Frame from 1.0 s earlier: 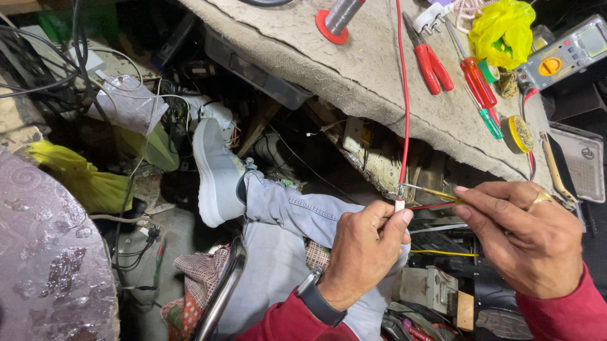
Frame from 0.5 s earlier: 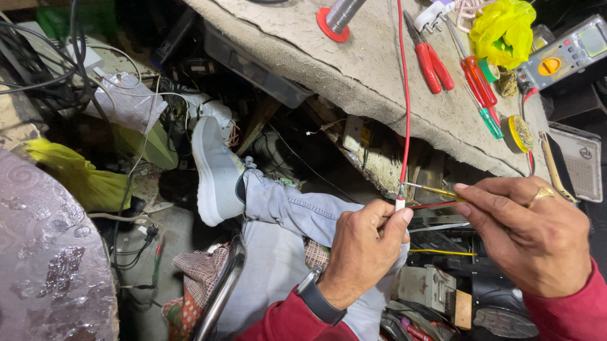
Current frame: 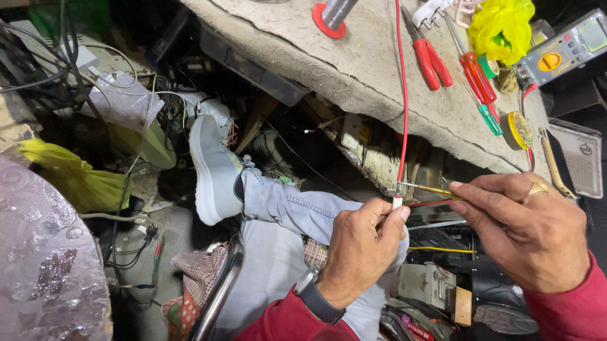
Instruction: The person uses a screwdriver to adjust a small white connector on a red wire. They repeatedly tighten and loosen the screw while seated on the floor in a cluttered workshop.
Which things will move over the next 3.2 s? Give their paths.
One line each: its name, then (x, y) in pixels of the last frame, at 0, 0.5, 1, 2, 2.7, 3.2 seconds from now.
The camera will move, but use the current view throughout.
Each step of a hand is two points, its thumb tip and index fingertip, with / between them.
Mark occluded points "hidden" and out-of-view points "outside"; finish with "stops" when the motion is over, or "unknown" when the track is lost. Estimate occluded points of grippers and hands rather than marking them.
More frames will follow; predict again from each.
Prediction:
white connector on red wire: (397, 201) (391, 196) (402, 185) (406, 194) (406, 197) (404, 199)
small yellow screwdriver: (444, 192) (464, 187) (458, 181) (421, 190) (415, 192) (406, 191)
left hand: (406, 210)/(396, 221) (407, 208)/(399, 216) (416, 209)/(384, 198) (405, 196)/(408, 211) (404, 200)/(409, 216) (400, 200)/(407, 219)
right hand: (459, 207)/(458, 184) (477, 200)/(485, 179) (465, 194)/(466, 180) (427, 198)/(428, 184) (413, 198)/(416, 183) (404, 200)/(409, 184)

